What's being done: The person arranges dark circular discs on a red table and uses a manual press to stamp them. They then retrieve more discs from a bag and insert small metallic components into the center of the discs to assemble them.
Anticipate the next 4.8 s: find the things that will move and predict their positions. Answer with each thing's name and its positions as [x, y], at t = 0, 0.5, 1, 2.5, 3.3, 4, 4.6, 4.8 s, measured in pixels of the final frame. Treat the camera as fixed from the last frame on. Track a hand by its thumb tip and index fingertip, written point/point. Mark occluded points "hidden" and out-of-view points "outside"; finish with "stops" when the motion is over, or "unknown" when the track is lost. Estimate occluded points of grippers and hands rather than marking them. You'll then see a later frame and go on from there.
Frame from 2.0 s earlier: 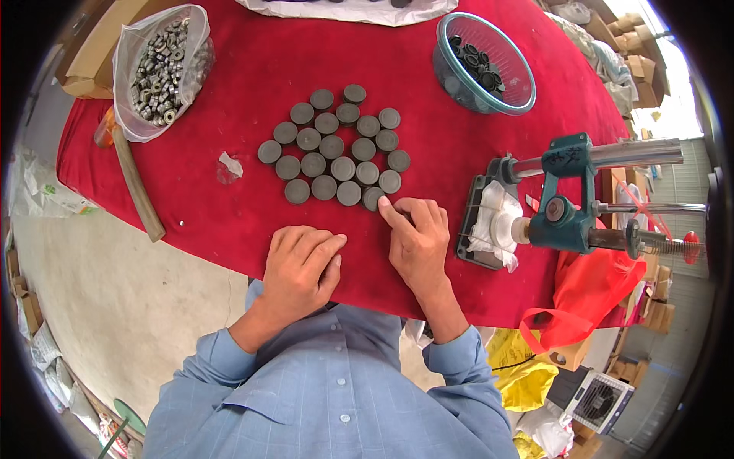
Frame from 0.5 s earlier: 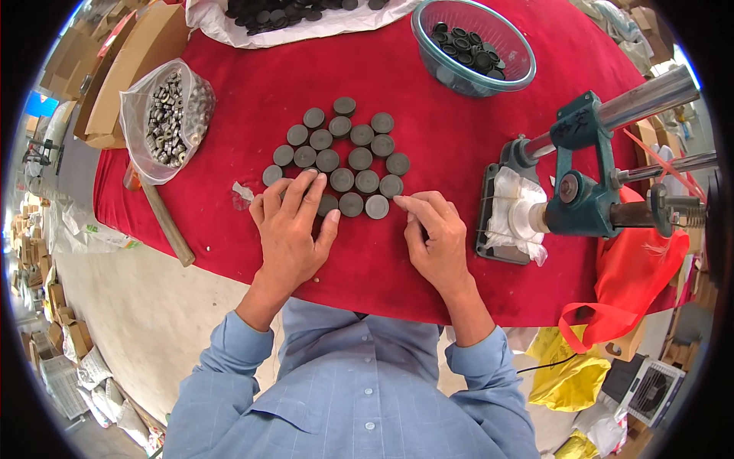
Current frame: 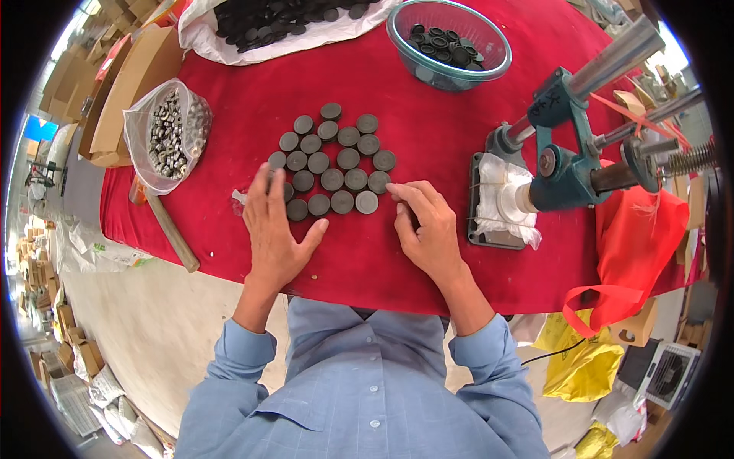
dark round disc: [297, 210] [315, 205] hidden [315, 206] stops
dark round disc: [319, 205] [336, 199] hidden [336, 199] stops
left hand: [320, 222]/[282, 171] [340, 216]/[293, 141] [345, 178]/[329, 133] [280, 143]/[275, 115] [312, 135]/[319, 112] [316, 208]/[315, 177] [353, 226]/[342, 174] [325, 218]/[284, 161]
right hand: [402, 208]/[392, 188] [403, 206]/[396, 182] [402, 208]/[396, 185] [410, 201]/[404, 176] [411, 201]/[405, 178] [406, 206]/[401, 181] [404, 212]/[398, 184] [397, 222]/[393, 182]

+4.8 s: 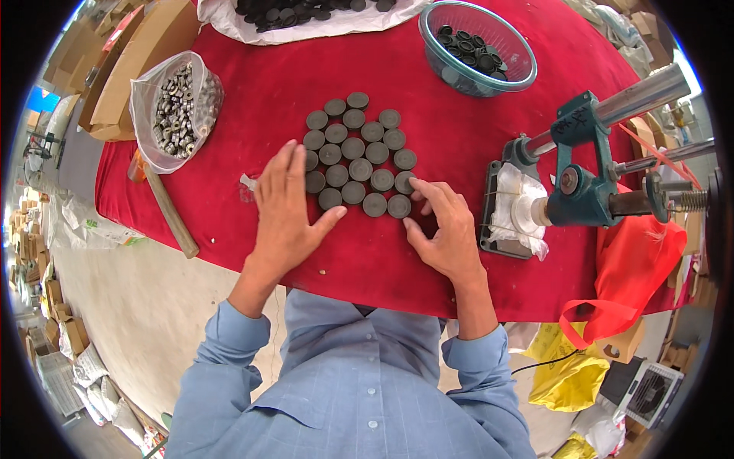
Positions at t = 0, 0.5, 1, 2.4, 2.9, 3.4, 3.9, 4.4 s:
dark round disc: [406, 182] [398, 165] [393, 163] stops
dark round disc: [399, 205] [385, 183] stops
dark round disc: [330, 199] [331, 183] stops
dark round disc: [382, 179] [374, 163] stops
left hand: [338, 211]/[303, 148] [336, 201]/[298, 144] [309, 182]/[297, 148] [342, 237]/[352, 200] [346, 242]/[352, 198] [348, 248]/[355, 204] [331, 236]/[326, 196] [306, 224]/[305, 187]
right hand: [411, 221]/[413, 180] [384, 202]/[407, 157] [389, 204]/[400, 164] [414, 188]/[417, 163] [406, 183]/[399, 154] [402, 180]/[397, 158] [408, 178]/[406, 155] [360, 228]/[396, 157]

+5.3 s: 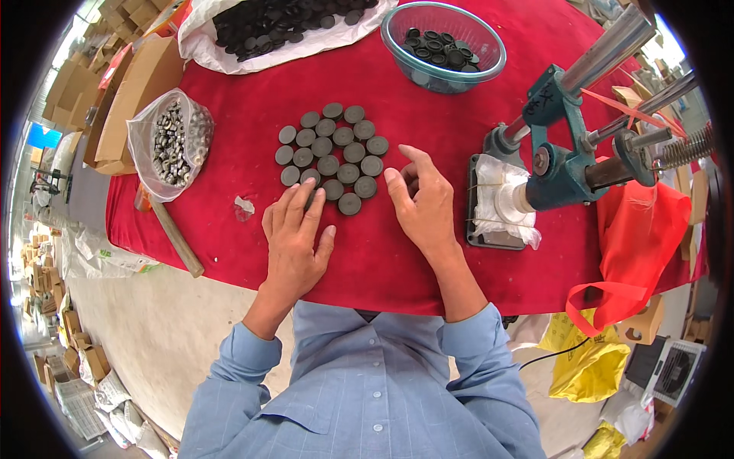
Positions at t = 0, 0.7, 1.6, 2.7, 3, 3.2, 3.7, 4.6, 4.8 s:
dark round disc: [290, 176] [290, 176] [290, 176] hidden hidden hidden hidden [289, 197] [290, 196]
dark round disc: [310, 178] [308, 202] [314, 203] [313, 206] [313, 207] [313, 207] [315, 201] [318, 190] [323, 188]
dark round disc: [349, 173] [349, 173] [349, 173] [349, 173] [349, 173] [349, 173] [349, 173] [352, 168] [360, 163]
left hand: [325, 230]/[322, 190] [337, 251]/[341, 212] [371, 253]/[363, 204] [331, 177]/[319, 137] [333, 164]/[326, 128] [332, 164]/[326, 131] [326, 182]/[326, 149] [327, 207]/[285, 128] [333, 204]/[293, 125]
right hand: [389, 174]/[403, 150] [387, 174]/[395, 155] [391, 180]/[394, 161] [389, 180]/[392, 161] [386, 184]/[389, 163] [385, 186]/[389, 165] [386, 187]/[389, 166] [355, 216]/[382, 125] [353, 205]/[374, 117]

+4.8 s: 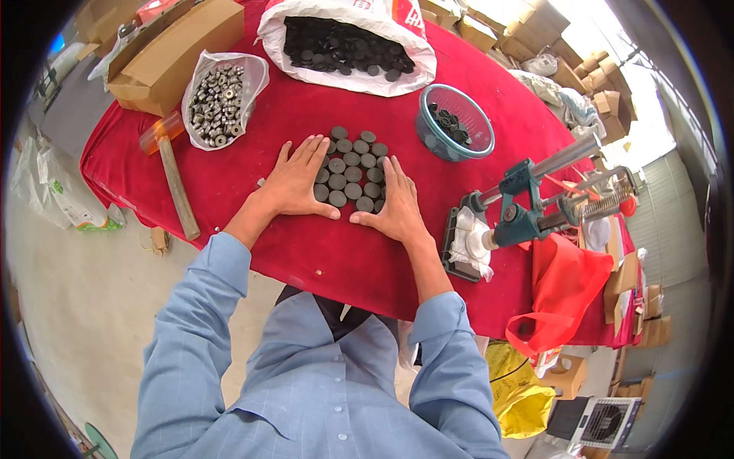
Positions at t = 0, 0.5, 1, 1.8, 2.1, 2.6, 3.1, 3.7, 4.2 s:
dark round disc: [320, 193] hidden hidden [337, 191] [337, 191] [337, 191] [334, 200] [343, 202] [337, 212]
dark round disc: [337, 199] [322, 196] [318, 198] [321, 208] stops
left hand: [334, 216]/[324, 139] [336, 213]/[335, 163] [330, 208]/[335, 158] [326, 156]/[327, 122] [357, 145]/[366, 132] [326, 141]/[333, 120] [302, 219]/[306, 188] [318, 224]/[313, 188] [301, 222]/[300, 202]
right hand: [351, 222]/[389, 159] [359, 192]/[363, 163] [365, 196]/[360, 166] [405, 208]/[411, 188] [402, 204]/[407, 187] [404, 200]/[409, 182] [402, 202]/[405, 185] [369, 230]/[403, 191] [369, 224]/[405, 193]

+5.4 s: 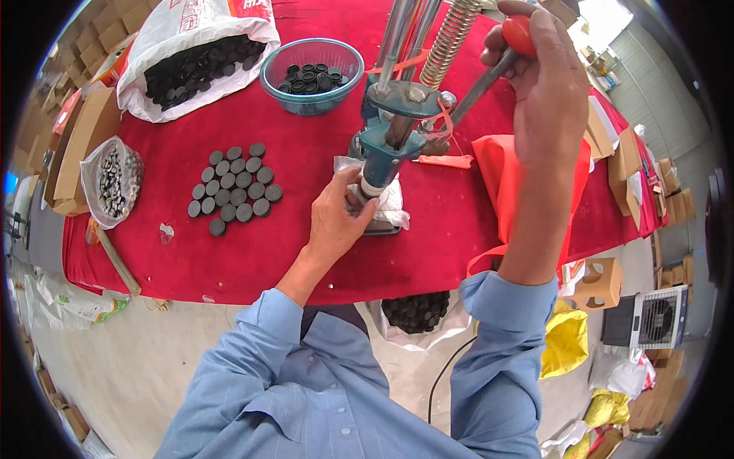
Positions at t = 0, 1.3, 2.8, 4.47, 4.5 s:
press lever with red knob: [491, 78] [466, 199] [485, 165] [472, 187] [476, 181]
dark round disc: [273, 193] [339, 196] hidden hidden hidden
dark round disc: [262, 207] [262, 207] [297, 213] hidden hidden
dark round disc: [217, 227] [217, 227] [217, 227] [317, 209] [328, 205]
left hand: [369, 202]/[355, 170] [345, 208]/[328, 173] [307, 223]/[292, 191] [310, 223]/[295, 200] [326, 218]/[311, 193]
right hand: [551, 10]/outside [512, 282]/[491, 258] [563, 188]/[526, 167] [535, 251]/[511, 226] [545, 230]/[518, 208]

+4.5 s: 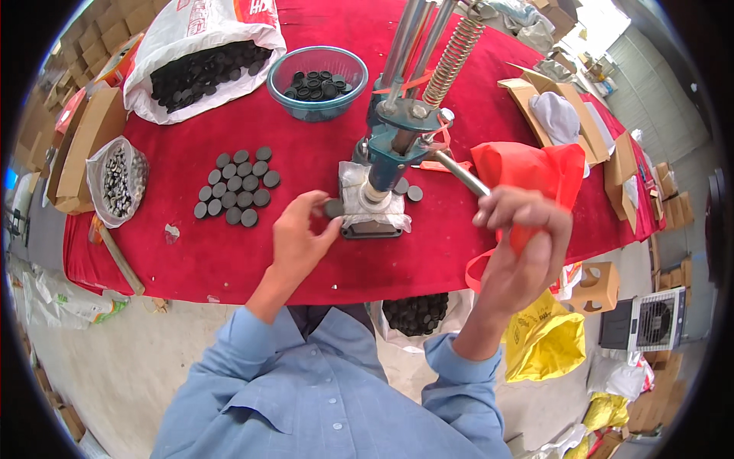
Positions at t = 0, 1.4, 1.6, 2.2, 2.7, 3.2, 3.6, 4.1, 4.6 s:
press lever with red knob: [479, 188] [476, 201] [489, 176] [488, 158] [456, 220] [476, 204] [488, 169] [466, 212] [465, 212]
dark round disc: [249, 217] [257, 226] [261, 226] [362, 197] hidden hidden hidden hidden hidden
dark round disc: [260, 197] [260, 197] [260, 197] [260, 197] [277, 205] [295, 213] [362, 196] hidden hidden
left hand: [332, 221]/[319, 197] [263, 228]/[259, 211] [270, 230]/[265, 212] [380, 208]/[363, 171] [284, 207]/[278, 192] [303, 219]/[291, 192] [375, 205]/[359, 171] [318, 206]/[311, 190] [254, 226]/[244, 209]
right hand: [542, 233]/[518, 213] [519, 267]/[508, 239] [549, 200]/[526, 176] [556, 155]/[531, 140] [468, 316]/[466, 288] [515, 272]/[502, 241] [554, 179]/[529, 156] [491, 302]/[485, 269] [494, 298]/[487, 266]

